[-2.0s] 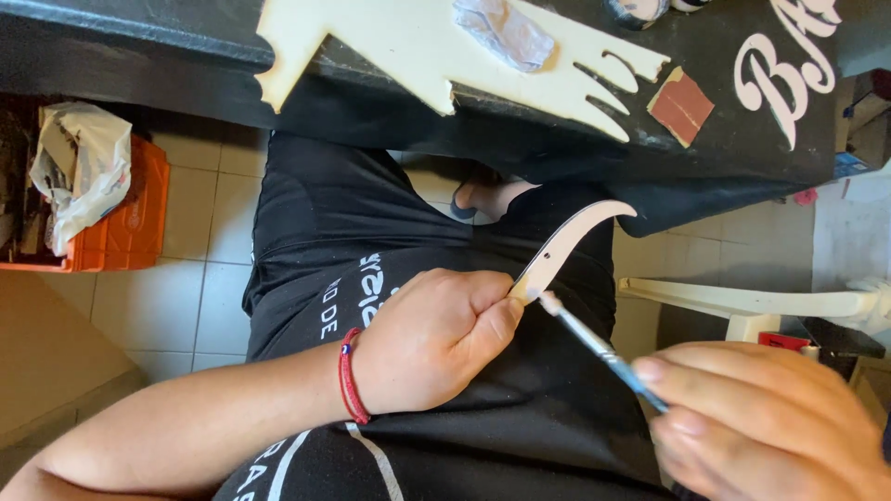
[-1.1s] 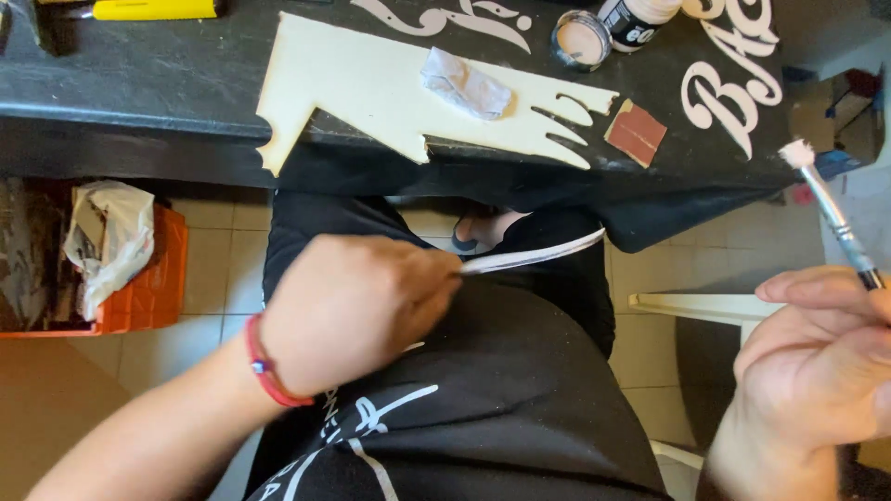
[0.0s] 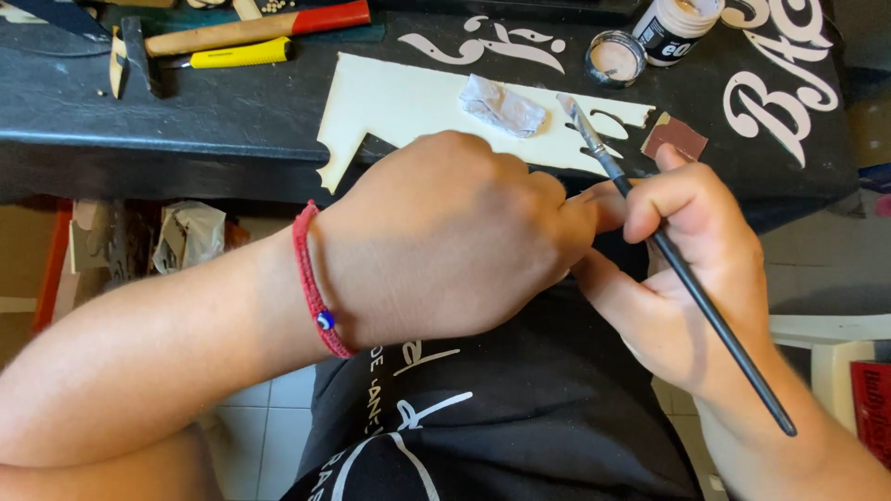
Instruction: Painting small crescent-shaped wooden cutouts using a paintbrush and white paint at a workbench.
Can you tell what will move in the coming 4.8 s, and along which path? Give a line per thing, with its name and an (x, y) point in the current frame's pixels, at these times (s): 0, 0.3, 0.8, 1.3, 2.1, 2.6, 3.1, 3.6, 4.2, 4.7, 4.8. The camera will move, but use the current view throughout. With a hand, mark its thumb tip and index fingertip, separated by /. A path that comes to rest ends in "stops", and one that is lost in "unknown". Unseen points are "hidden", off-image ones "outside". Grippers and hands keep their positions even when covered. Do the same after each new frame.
black-handled paintbrush: (668, 253) (753, 217) (742, 202) (731, 213) (716, 219) (731, 305) (689, 307) (703, 275) (689, 341) (700, 371) (701, 383)
slim S-curved wooden cutout: (572, 287) (600, 288) (610, 284) (596, 285) (576, 296) (522, 296) (536, 310) (539, 313) (546, 312) (545, 310) (542, 305)
left hand: (558, 239)/(587, 219) (551, 235)/(538, 238) (560, 301)/(564, 300) (553, 309)/(557, 300) (555, 318)/(568, 305) (506, 309)/(536, 313) (513, 323)/(541, 322) (514, 332)/(551, 323) (523, 328)/(565, 305) (521, 323)/(567, 295) (518, 316)/(566, 291)
right hand: (578, 247)/(639, 234) (671, 253)/(754, 223) (678, 243)/(747, 216) (651, 247)/(737, 215) (645, 231)/(701, 203) (738, 346)/(728, 308) (680, 311)/(686, 290) (701, 265)/(699, 263) (650, 337)/(652, 318) (657, 370)/(658, 330) (654, 369)/(666, 341)

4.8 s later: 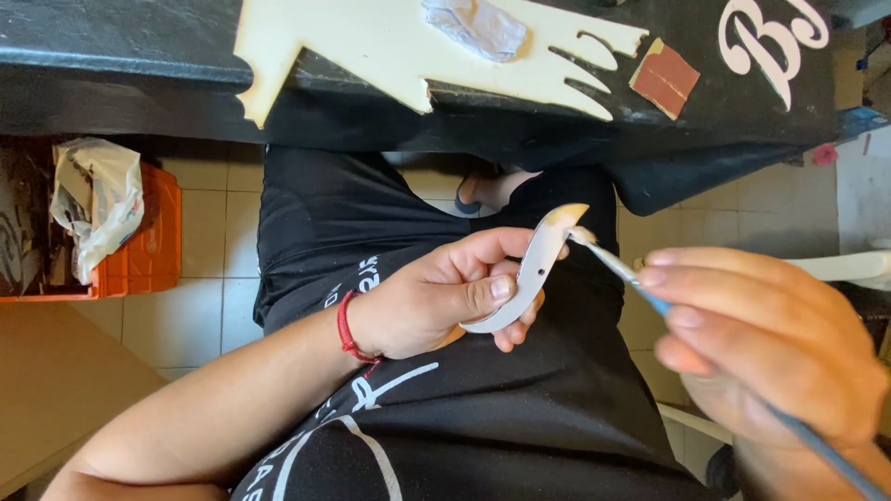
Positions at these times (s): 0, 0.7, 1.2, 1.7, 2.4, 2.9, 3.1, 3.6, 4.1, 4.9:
black-handled paintbrush: (724, 365) (693, 182) (668, 88) (657, 21) outside outside outside outside outside outside
slim S-curved wooden cutout: (533, 270) (396, 69) (401, 10) outside (384, 11) (377, 22) (376, 22) (381, 2) (376, 2) outside
left hand: (507, 284)/(560, 253) (380, 69)/(390, 84) (374, 1)/(387, 36) (383, 46)/outside (365, 25)/(357, 2) (356, 41)/(352, 13) (354, 39)/(351, 11) (360, 17)/outside (348, 15)/outside (339, 8)/outside
right hand: (668, 348)/(683, 315) (708, 194)/(695, 178) (692, 88)/(675, 85) (676, 13)/(663, 22) outside outside outside outside outside outside

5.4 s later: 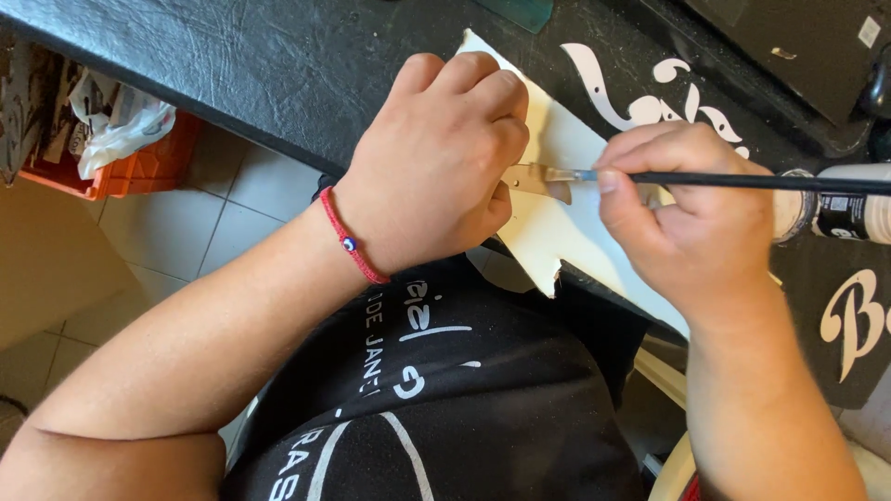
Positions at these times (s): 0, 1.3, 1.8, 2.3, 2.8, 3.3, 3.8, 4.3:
black-handled paintbrush: (710, 180) (744, 195) (740, 204) (734, 194) (722, 210) (723, 208) (716, 196) (716, 217)
right hand: (603, 163)/(621, 168) (632, 182)/(647, 189) (636, 189)/(653, 197) (632, 177)/(651, 188) (613, 176)/(633, 187) (614, 188)/(627, 193) (617, 184)/(630, 188) (592, 188)/(606, 191)

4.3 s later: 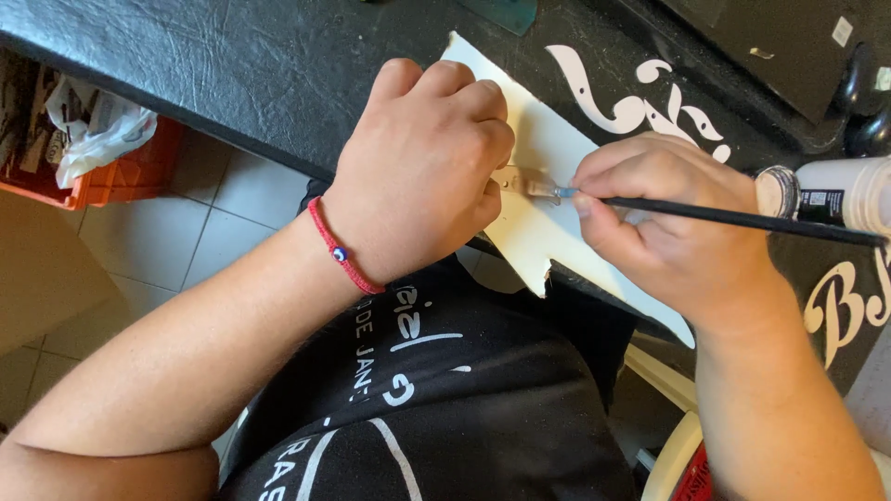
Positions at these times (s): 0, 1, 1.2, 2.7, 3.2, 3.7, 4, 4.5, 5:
black-handled paintbrush: (703, 213) (726, 191) (741, 216) hidden outside outside outside stops
slim S-curved wooden cutout: (512, 180) (520, 178) (519, 179) (866, 388) outside hidden hidden hidden hidden
left hand: (485, 177)/(476, 169) (491, 176)/(482, 162) (492, 177)/(481, 160) (837, 417)/(824, 395) outside outside outside outside outside
right hand: (581, 187)/(595, 190) (623, 172)/(638, 174) (650, 194)/(659, 207) unknown

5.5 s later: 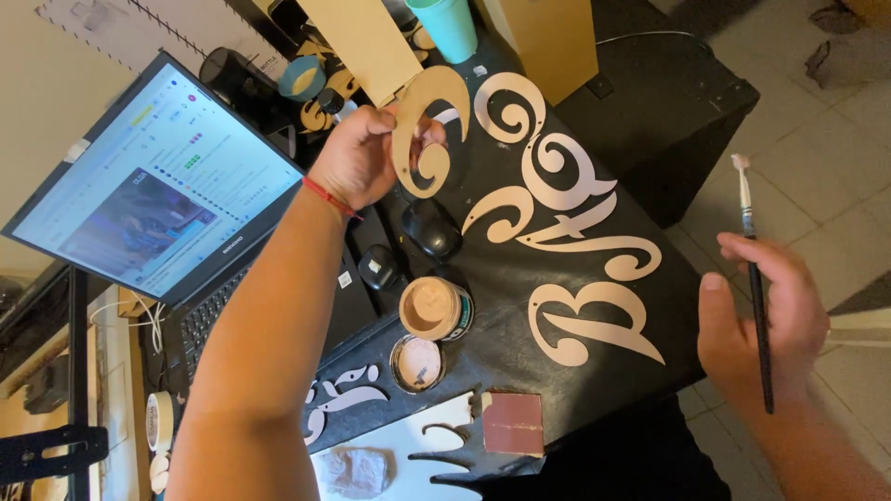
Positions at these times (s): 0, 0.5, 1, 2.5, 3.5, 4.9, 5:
black-handled paintbrush: (755, 283) hidden hidden (751, 407) (437, 282) (347, 482) (350, 486)
C-shaped wooden cutout with curled end: (415, 118) (272, 373) outside (505, 453) (333, 472) (332, 461) (332, 462)
crumpled white rag: (354, 470) (354, 470) (354, 470) (499, 403) (492, 400) stops
left hand: (392, 125)/(416, 137) (255, 376)/(266, 402) outside (452, 462)/(468, 401) outside/(290, 467) outside/(282, 473) outside/(282, 472)
right hand: (717, 275)/(731, 236) (712, 276)/(713, 292) unknown

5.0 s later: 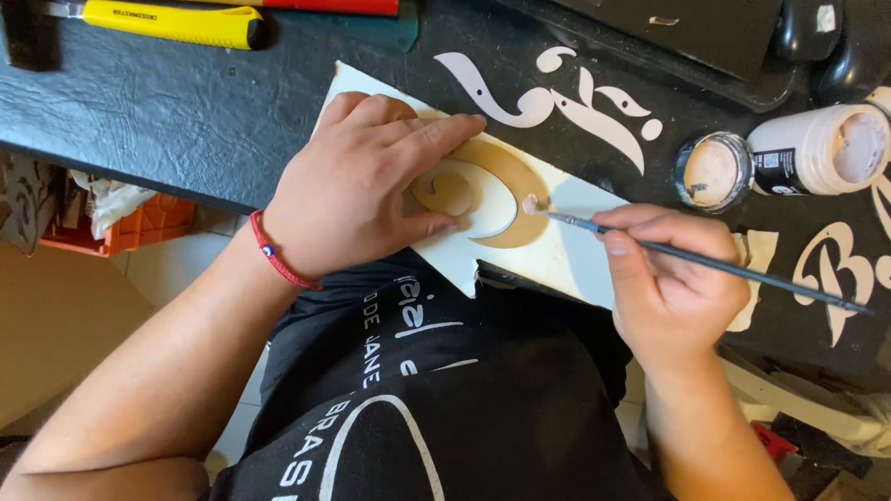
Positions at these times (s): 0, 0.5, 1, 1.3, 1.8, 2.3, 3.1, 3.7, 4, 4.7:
black-handled paintbrush: (696, 257) (678, 299) (660, 316) (677, 275) (662, 315) (630, 331) (720, 464) outside outside outside
C-shaped wooden cutout with curled end: (498, 164) (498, 162) (498, 161) (500, 162) (508, 166) (508, 166) (558, 182) (560, 334) (564, 401) outside
left hand: (448, 231)/(474, 123) (450, 230)/(472, 121) (448, 229)/(468, 120) (450, 227)/(468, 122) (451, 225)/(476, 139) (441, 232)/(474, 134) (488, 284)/(489, 166) (502, 412)/(488, 317) (503, 456)/(482, 390) outside
right hand: (615, 232)/(642, 233) (594, 251)/(619, 253) (588, 264)/(608, 267) (611, 242)/(641, 245) (586, 264)/(610, 268) (568, 275)/(588, 281) (670, 411)/(722, 429) outside outside outside

